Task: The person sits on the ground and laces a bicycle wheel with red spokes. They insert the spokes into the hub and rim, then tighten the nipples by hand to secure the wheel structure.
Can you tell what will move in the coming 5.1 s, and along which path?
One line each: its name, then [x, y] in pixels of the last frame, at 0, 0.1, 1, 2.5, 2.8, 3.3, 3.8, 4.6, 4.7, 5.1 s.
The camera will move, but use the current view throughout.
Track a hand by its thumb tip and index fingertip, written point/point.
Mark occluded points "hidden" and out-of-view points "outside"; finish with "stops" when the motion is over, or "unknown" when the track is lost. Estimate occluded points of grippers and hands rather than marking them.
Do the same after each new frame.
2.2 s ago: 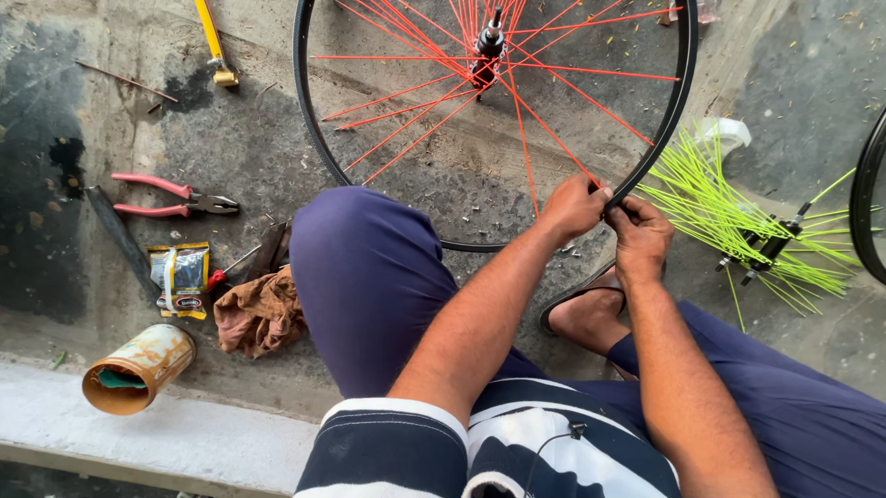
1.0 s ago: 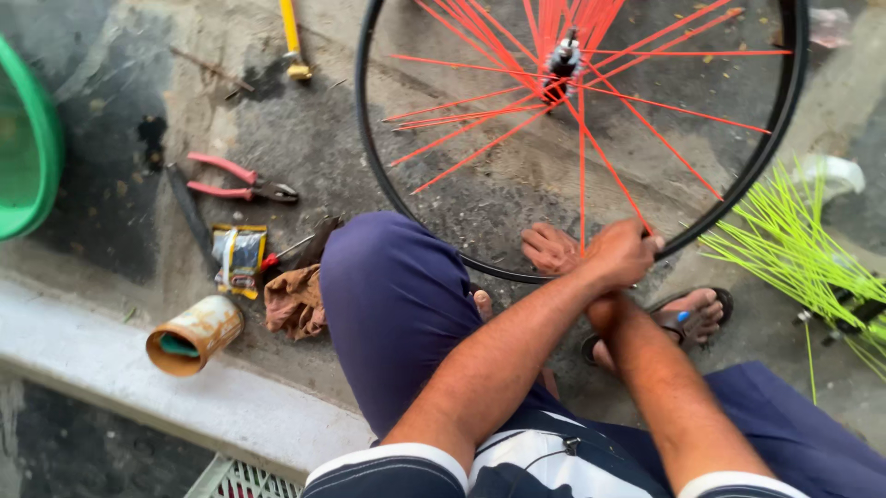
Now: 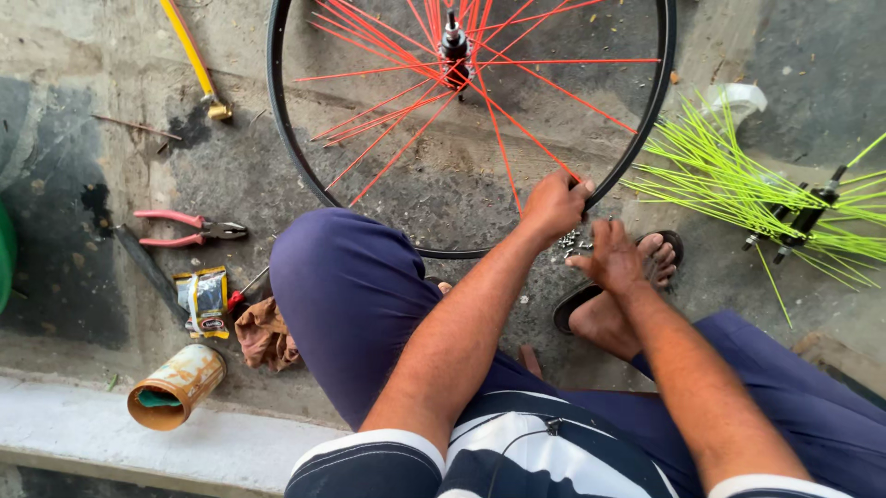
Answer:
black bicycle wheel with red spokes: [461, 62] [460, 62] [467, 48] [450, 54] [436, 70] [452, 75] [468, 134] [438, 118] [434, 114] [442, 104]
left hand: [595, 183]/[584, 194] [593, 180]/[580, 192] [591, 186]/[581, 189] [580, 171]/[576, 186] [565, 167]/[555, 180] [586, 177]/[576, 183] [605, 215]/[595, 207] [601, 189]/[603, 173] [601, 178]/[603, 163] [601, 169]/[603, 153]
right hand: [572, 261]/[593, 231] [562, 255]/[586, 227] [534, 245]/[530, 228] [578, 208]/[570, 218] [591, 170]/[573, 180] [588, 145]/[585, 163] [610, 154]/[629, 139] [623, 147]/[620, 179] [619, 160]/[616, 190] [618, 149]/[616, 183]

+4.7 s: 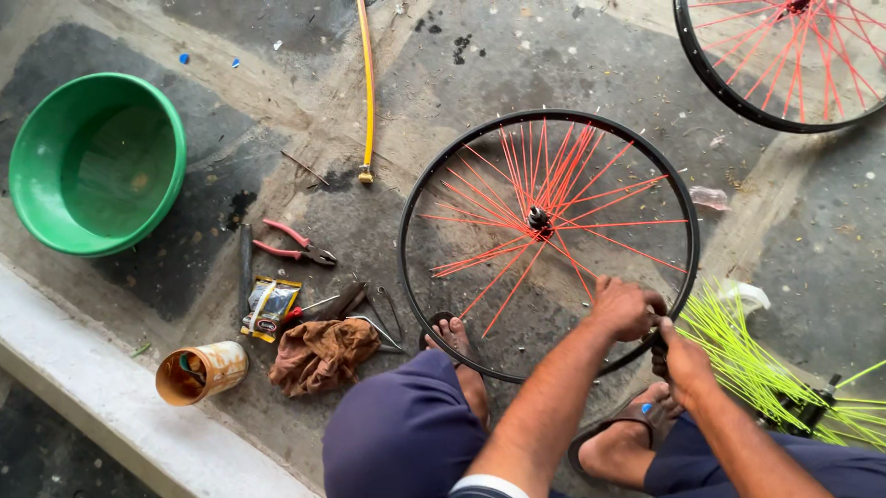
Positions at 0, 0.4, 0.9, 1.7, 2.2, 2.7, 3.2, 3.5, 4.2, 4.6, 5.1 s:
left hand: [659, 324]/[661, 316] [660, 318]/[662, 310] [674, 324]/[676, 319] [677, 320]/[673, 322] [676, 320]/[671, 320] [675, 311]/[669, 310] [647, 343]/[643, 346] [652, 332]/[648, 330] stops
right hand: [669, 321]/[659, 343] [670, 312]/[658, 340] [697, 328]/[676, 346] [698, 329]/[673, 342] [697, 329]/[671, 342] [696, 328]/[672, 345] [703, 322]/[686, 335] [706, 351]/[703, 344] [683, 351]/[684, 341] [686, 356]/[686, 351] [679, 363]/[680, 356]

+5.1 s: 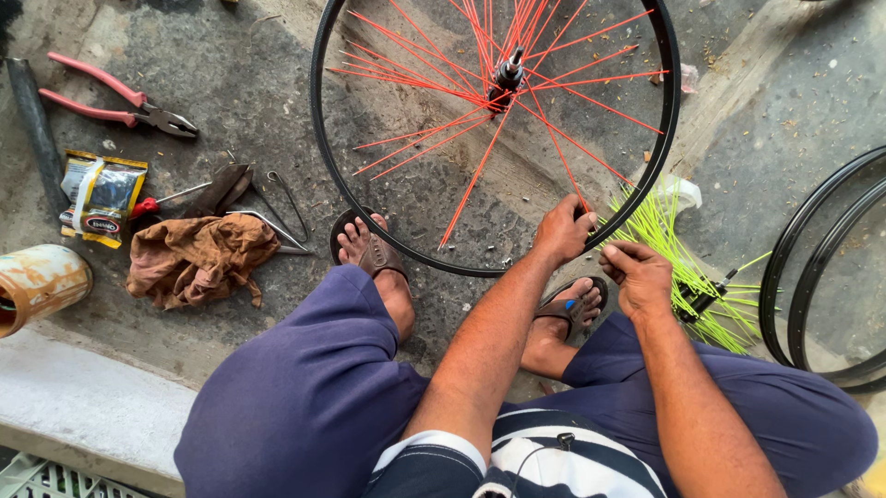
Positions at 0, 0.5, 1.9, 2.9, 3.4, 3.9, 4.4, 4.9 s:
left hand: [593, 217]/[587, 214] [591, 216]/[585, 212] [608, 205]/[609, 197] [588, 223]/[591, 216] [589, 225]/[587, 218] [594, 226]/[587, 219] [592, 220]/[585, 214] [584, 241]/[598, 204]
right hand: [612, 249]/[613, 243] [598, 244]/[599, 236] [596, 236]/[594, 230] [595, 240]/[592, 229] [608, 235]/[597, 226] [598, 235]/[594, 224] [592, 233]/[591, 224] [598, 227]/[593, 220]

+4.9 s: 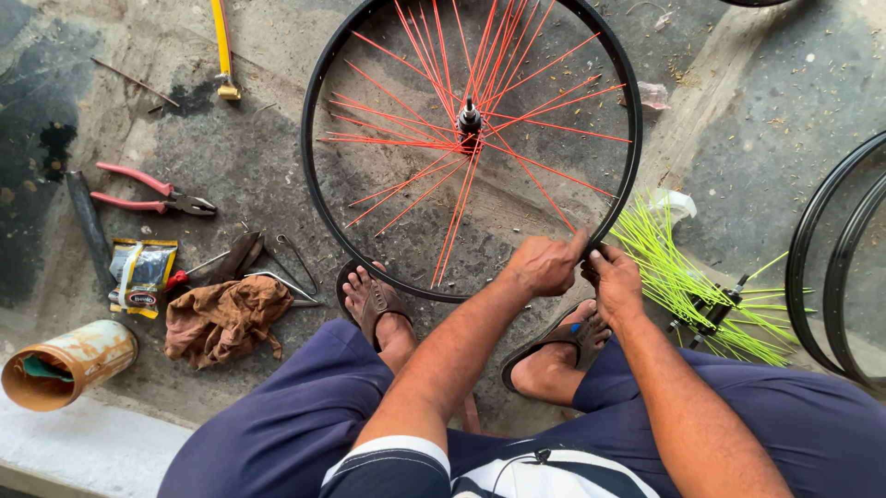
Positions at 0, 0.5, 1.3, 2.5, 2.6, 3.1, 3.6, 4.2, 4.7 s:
black bicycle wheel with red spokes: [471, 131] [470, 126] [468, 127] [467, 127] [468, 127] [468, 126] [466, 127] [464, 126] [456, 142]
left hand: [568, 269]/[578, 231] [576, 267]/[583, 217] [571, 269]/[578, 201] [571, 267]/[579, 201] [570, 268]/[579, 202] [572, 267]/[581, 201] [570, 267]/[580, 202] [573, 270]/[571, 202] [510, 191]/[502, 172]
right hand: [593, 251]/[588, 245] [592, 248]/[597, 239] [593, 248]/[595, 241] [592, 249]/[595, 239] [589, 248]/[594, 239] [589, 245]/[596, 238] [590, 247]/[594, 240] [592, 243]/[593, 235] [567, 241]/[575, 252]

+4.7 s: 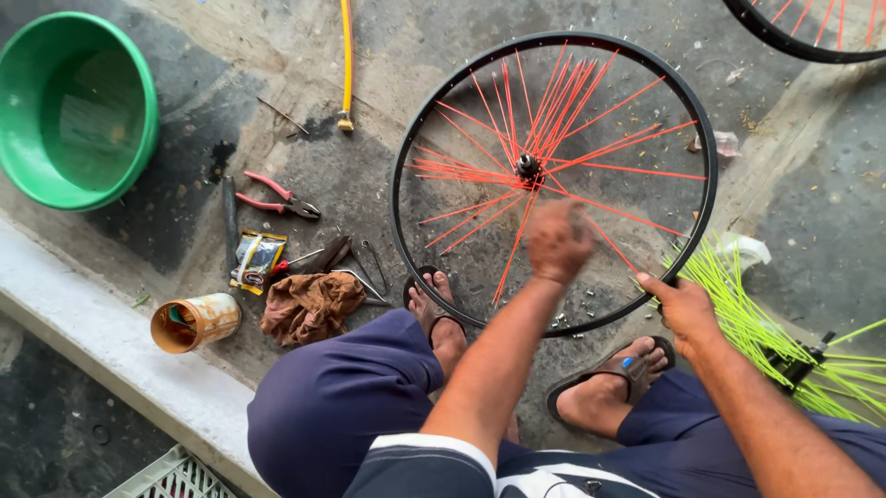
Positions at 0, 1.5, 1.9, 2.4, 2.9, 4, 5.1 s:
black bicycle wheel with red spokes: [540, 176] [534, 171] [516, 198] [513, 197] [516, 190] [520, 199] [520, 185]
left hand: [586, 221]/[579, 203] [580, 193]/[555, 154] [554, 223]/[548, 216] [532, 237]/[524, 234] [483, 192]/[484, 186] [592, 247]/[600, 260] [624, 269]/[626, 280]
right hand: [644, 281]/[653, 293] [635, 281]/[642, 285] [641, 274]/[644, 281] [634, 268]/[646, 277] [637, 270]/[646, 283] [634, 282]/[646, 283] [671, 290]/[667, 291]

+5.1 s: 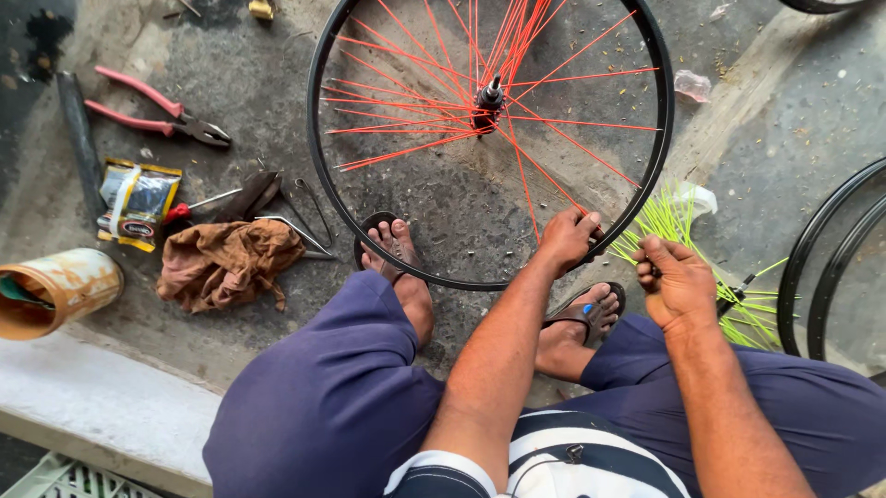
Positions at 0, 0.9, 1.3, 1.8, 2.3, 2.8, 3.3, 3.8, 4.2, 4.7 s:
left hand: [596, 216]/[594, 227] [596, 217]/[593, 228] [599, 218]/[597, 230] [599, 217]/[597, 228] [599, 218]/[593, 229] [601, 226]/[600, 229] [597, 223]/[589, 231] [593, 223]/[583, 233] [594, 225]/[588, 238] [588, 225]/[577, 239]
right hand: [649, 241]/[644, 242] [622, 251]/[624, 244] [619, 248]/[621, 239] [614, 245]/[614, 238] [609, 246]/[611, 237] [603, 240]/[605, 234] [599, 240]/[599, 231] [597, 242]/[598, 230] [603, 243]/[600, 232] [609, 238]/[602, 232]

